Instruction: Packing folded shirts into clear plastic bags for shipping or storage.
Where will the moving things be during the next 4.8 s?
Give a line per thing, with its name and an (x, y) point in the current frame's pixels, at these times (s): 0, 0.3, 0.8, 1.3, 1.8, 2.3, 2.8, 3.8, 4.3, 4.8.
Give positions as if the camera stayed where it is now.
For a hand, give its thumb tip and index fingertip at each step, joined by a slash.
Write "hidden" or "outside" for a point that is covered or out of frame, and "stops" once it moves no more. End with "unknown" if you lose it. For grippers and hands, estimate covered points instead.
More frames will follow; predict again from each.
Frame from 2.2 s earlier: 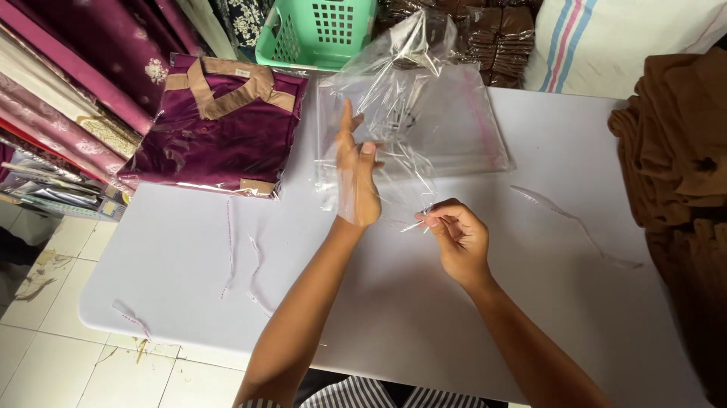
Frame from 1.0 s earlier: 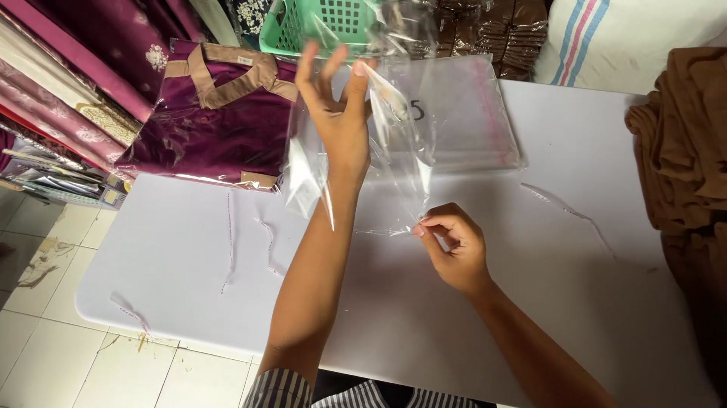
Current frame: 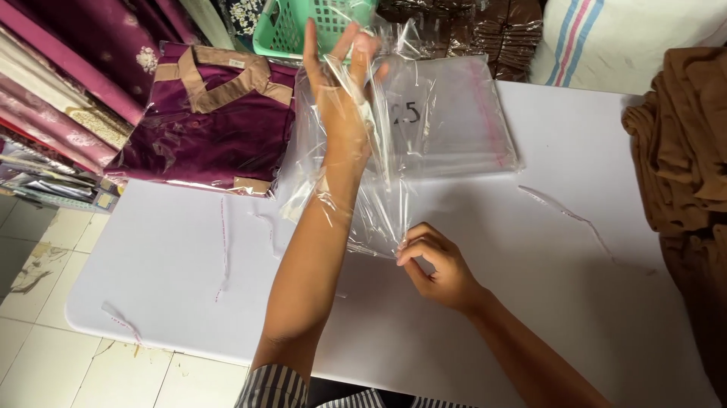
clear plastic bag: (358, 142) (358, 141) (394, 142) (385, 179) (425, 197) (407, 214) (424, 186) stops
folded brown polo shirt: (702, 300) (702, 300) (702, 300) (702, 300) (702, 300) (702, 300) (702, 300) outside outside outside
left hand: (359, 48)/(306, 24) (375, 60)/(350, 46) (363, 46)/(408, 48) (397, 86)/(449, 73) (434, 213)/(395, 128) (371, 291)/(383, 252) unknown
right hand: (403, 253)/(402, 263) (406, 251)/(405, 265) (404, 261)/(400, 274) (496, 186)/(470, 166) (494, 155)/(484, 160) (502, 166)/(494, 163) (589, 254)/(593, 222) outside outside outside

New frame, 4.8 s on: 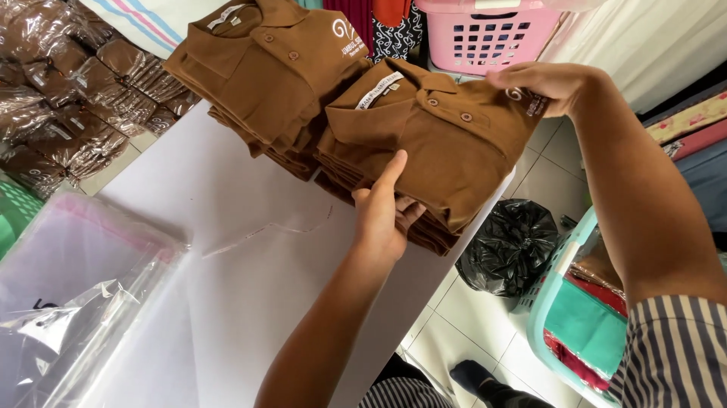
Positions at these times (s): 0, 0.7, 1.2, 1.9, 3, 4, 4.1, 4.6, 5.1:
folded brown polo shirt: (432, 142) (448, 131) (459, 121) (288, 300) outside outside outside outside outside
left hand: (402, 155)/(381, 174) (408, 158)/(360, 143) (407, 143)/(375, 132) (232, 356)/(224, 312) outside outside outside outside outside
right hand: (488, 80)/(481, 96) (472, 97)/(468, 62) (490, 88)/(483, 50) (335, 301)/(312, 200) (141, 376)/(132, 384) outside outside outside/(57, 405) outside

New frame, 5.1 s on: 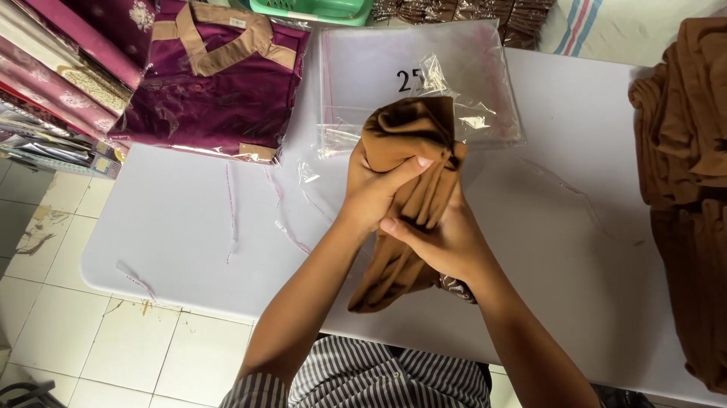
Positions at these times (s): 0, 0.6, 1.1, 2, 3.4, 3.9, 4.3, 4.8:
clear plastic bag: (341, 170) (341, 170) (391, 154) (383, 116) (369, 146) (351, 153) (364, 142) (386, 111)
folded brown polo shirt: (411, 198) (483, 188) (503, 188) (503, 190) (481, 207) (532, 195) (535, 189) (484, 239)
left hand: (433, 158)/(414, 132) (328, 207)/(349, 185) (328, 163)/(330, 159) (366, 192)/(357, 166) (385, 190)/(389, 184) (318, 216)/(229, 218) (343, 166)/(344, 156) (391, 151)/(382, 147)
right hand: (394, 222)/(420, 162) (469, 194)/(479, 160) (490, 190)/(504, 160) (487, 193)/(498, 168) (471, 217)/(482, 173) (520, 193)/(538, 160) (521, 197)/(536, 166) (498, 252)/(482, 216)

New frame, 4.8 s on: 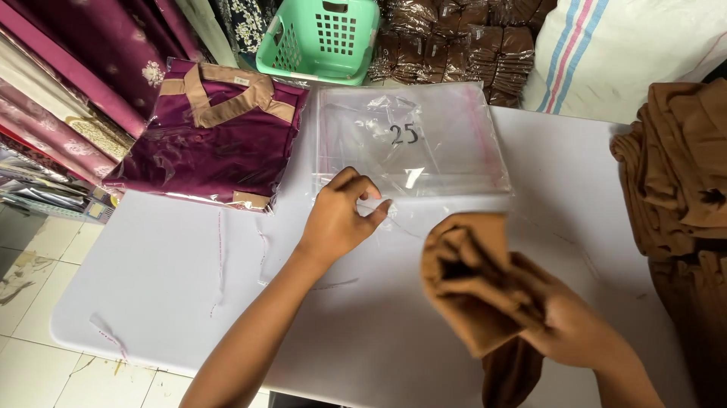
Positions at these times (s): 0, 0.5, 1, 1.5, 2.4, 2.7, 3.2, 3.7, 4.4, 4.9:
clear plastic bag: (381, 164) (417, 169) (426, 181) (441, 181) (431, 198) (433, 202) (448, 218) (437, 216) (423, 224) (432, 239)
folded brown polo shirt: (483, 295) (465, 293) (440, 291) (440, 276) (428, 264) (421, 265) (433, 246) (427, 236) (416, 234) (419, 229)
left hand: (385, 203)/(376, 199) (406, 208)/(393, 202) (429, 233)/(436, 223) (395, 244)/(425, 229) (409, 242)/(405, 193) (431, 243)/(411, 185) (429, 325)/(407, 226) (403, 313)/(413, 319) (391, 296)/(393, 284) (377, 319)/(388, 315)
right hand: (499, 309)/(480, 270) (455, 299)/(447, 260) (424, 275)/(431, 256) (425, 253)/(427, 251) (419, 260)/(450, 214) (416, 260)/(443, 212) (424, 231)/(461, 197) (416, 229)/(431, 213) (392, 250)/(436, 207) (423, 221)/(440, 198)

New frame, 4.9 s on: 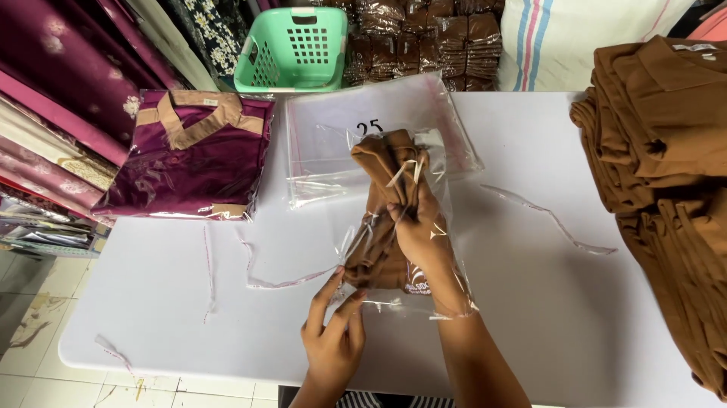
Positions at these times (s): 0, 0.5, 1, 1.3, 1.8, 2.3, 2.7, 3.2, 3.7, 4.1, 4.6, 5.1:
clear plastic bag: (400, 221) (405, 215) (399, 221) (400, 231) (405, 225) (399, 225) (396, 231) (396, 232) (392, 229) (394, 232) (393, 235) (399, 240)
left hand: (351, 299)/(360, 294) (364, 324)/(360, 301) (334, 212)/(372, 226) (324, 213)/(364, 223) (392, 309)/(366, 244) (368, 307)/(365, 282) (380, 310)/(386, 302) (382, 310)/(389, 302) (377, 313)/(382, 305) (377, 313)/(381, 304) (380, 316)/(383, 311) (374, 345)/(371, 303)
right hand: (395, 207)/(407, 183) (403, 201)/(406, 178) (376, 195)/(390, 173) (374, 197)/(385, 176) (385, 209)/(396, 170) (379, 214)/(405, 167) (404, 209)/(399, 174) (397, 213)/(403, 185) (350, 224)/(351, 183) (339, 220)/(348, 191) (356, 221)/(344, 191) (338, 220)/(335, 193)

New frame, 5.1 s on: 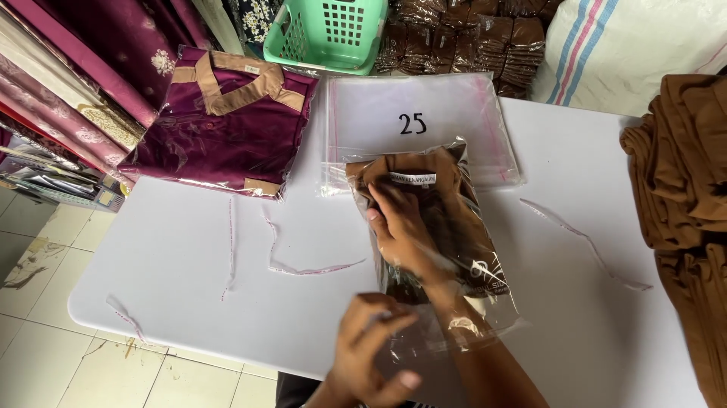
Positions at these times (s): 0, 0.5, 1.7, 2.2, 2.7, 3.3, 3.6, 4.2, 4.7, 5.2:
clear plastic bag: (432, 244) (421, 248) (425, 247) (419, 257) (422, 255) (425, 256) (428, 266) (430, 268) (434, 258) (434, 261)
folded brown polo shirt: (426, 227) (415, 225) (417, 226) (418, 237) (420, 240) (426, 242) (430, 249) (429, 253) (433, 243) (434, 245)
left hand: (413, 355)/(409, 308) (358, 172)/(345, 179) (360, 177)/(345, 172) (360, 178)/(351, 168) (372, 173)/(357, 173) (368, 180)/(367, 176) (367, 163)/(377, 166) (364, 156)/(371, 161) (358, 146)/(359, 144) (362, 240)/(364, 254)
right hand: (372, 213)/(371, 185) (361, 222)/(361, 183) (396, 239)/(411, 190) (366, 306)/(355, 268) (480, 243)/(483, 239) (475, 199)/(479, 202) (494, 177)/(486, 185) (482, 159)/(485, 168) (501, 149)/(504, 156) (502, 281)/(495, 272)

